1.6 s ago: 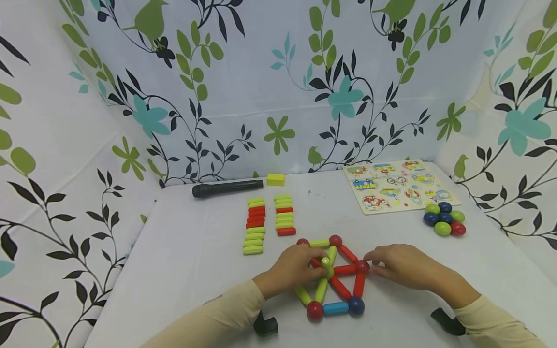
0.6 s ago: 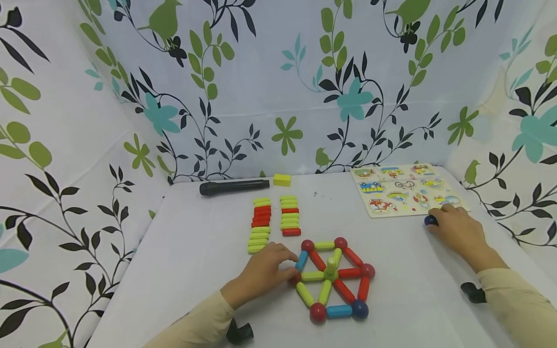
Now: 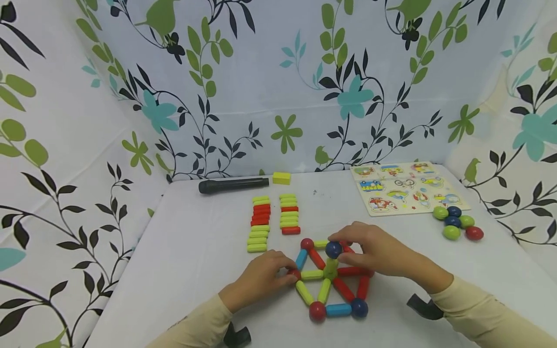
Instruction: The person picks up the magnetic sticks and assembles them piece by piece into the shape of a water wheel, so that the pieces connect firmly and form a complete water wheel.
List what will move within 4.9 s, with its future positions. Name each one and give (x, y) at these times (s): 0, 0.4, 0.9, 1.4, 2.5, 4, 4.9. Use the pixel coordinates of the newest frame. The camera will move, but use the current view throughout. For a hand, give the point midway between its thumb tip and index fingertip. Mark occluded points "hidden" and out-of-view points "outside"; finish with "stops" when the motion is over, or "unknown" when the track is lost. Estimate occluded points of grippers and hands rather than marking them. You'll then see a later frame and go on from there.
red magnetic stick: (291, 230) (291, 230) (292, 230) (292, 232) (308, 236) hidden (308, 236)
lime green magnetic stick: (290, 224) (290, 224) (290, 224) (290, 224) hidden (317, 237) (319, 241)
left hand: (292, 275) (291, 257) (287, 234) (286, 235) (305, 238) (306, 235) (295, 274)
right hand: (329, 249) (326, 257) (341, 253) (355, 256) (359, 267) (358, 269) (439, 235)

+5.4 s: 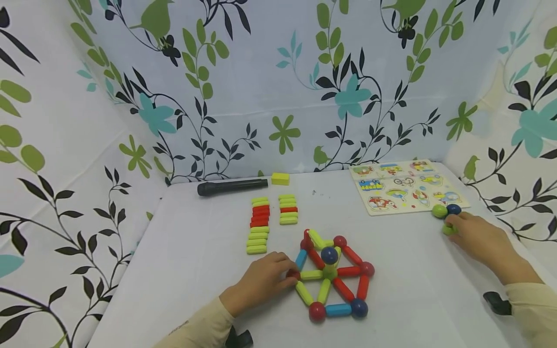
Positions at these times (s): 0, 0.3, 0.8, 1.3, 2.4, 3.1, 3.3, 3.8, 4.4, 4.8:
green magnetic ball: (448, 229) (446, 227) (336, 206) (306, 225) stops
left hand: (293, 278) (293, 278) (293, 278) (293, 278) (293, 278) (293, 278) (292, 276) (276, 231) (282, 226) (281, 231)
right hand: (442, 233) (435, 226) (331, 207) (298, 223) (293, 231) (296, 228) (297, 226) (330, 225) (358, 252) (358, 263)

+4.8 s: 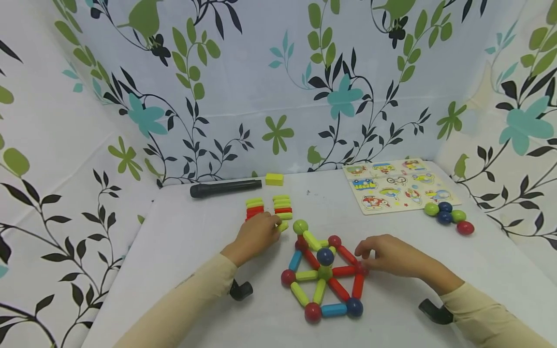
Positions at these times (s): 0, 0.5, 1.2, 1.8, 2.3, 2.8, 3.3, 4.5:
lime green magnetic stick: (282, 227) (286, 266) stops
lime green magnetic stick: (250, 252) (250, 252) (253, 250) (254, 254) (302, 257) stops
green magnetic ball: (431, 210) (431, 210) (431, 210) (431, 210) (431, 210) (431, 210) (427, 208) (361, 191)
left hand: (276, 231) (283, 268) (249, 251) (247, 255) (291, 257) (300, 258) (296, 301) (309, 320)
right hand: (353, 262) (351, 264) (350, 265) (350, 266) (350, 266) (350, 265) (410, 207) (356, 193)

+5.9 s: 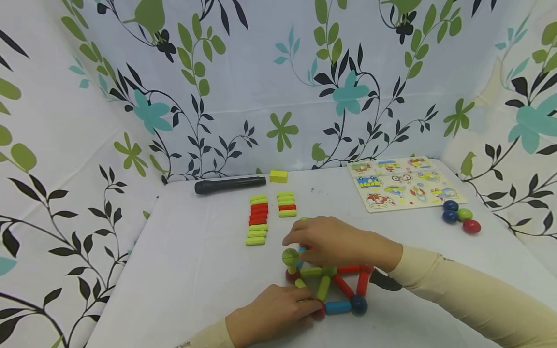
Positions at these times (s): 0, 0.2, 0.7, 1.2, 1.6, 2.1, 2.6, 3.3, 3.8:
lime green magnetic stick: (255, 241) (255, 241) (258, 241) (258, 242) (283, 231) (296, 238) stops
left hand: (312, 314) (312, 316) (257, 246) (249, 244) (276, 234) (289, 240) (290, 241) (289, 241) (279, 261)
right hand: (288, 253) (310, 237) (364, 246) (364, 252) (362, 256) stops

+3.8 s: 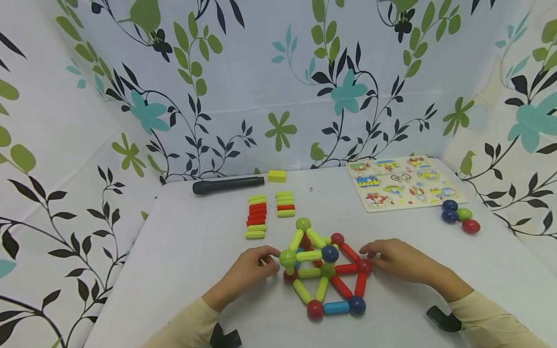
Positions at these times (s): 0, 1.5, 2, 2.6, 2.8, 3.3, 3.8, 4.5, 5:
magnetic water wheel assembly: (327, 273) (316, 277) (313, 281) stops
dark blue magnetic ball: (330, 254) (316, 259) (312, 265) stops
lime green magnetic stick: (290, 270) (279, 259) stops
lime green magnetic stick: (309, 256) (296, 254) stops
green magnetic ball: (288, 258) (276, 247) stops
lime green magnetic stick: (286, 214) (286, 214) (286, 214) (286, 214) (283, 214) (295, 204) (341, 251) (344, 255) (345, 256)
right hand: (359, 259) (352, 285) (348, 283) (283, 211) (282, 215) (292, 209) (334, 252) (336, 257) (296, 206)

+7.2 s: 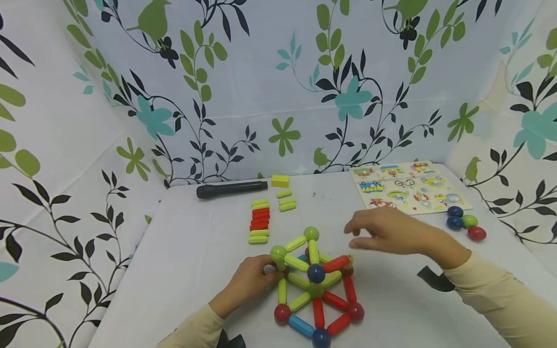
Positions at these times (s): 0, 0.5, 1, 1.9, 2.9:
dark blue magnetic ball: (454, 222) (453, 222) (440, 222) (350, 256) (350, 254)
right hand: (347, 240) (447, 223) (427, 223) (343, 257) (334, 256)

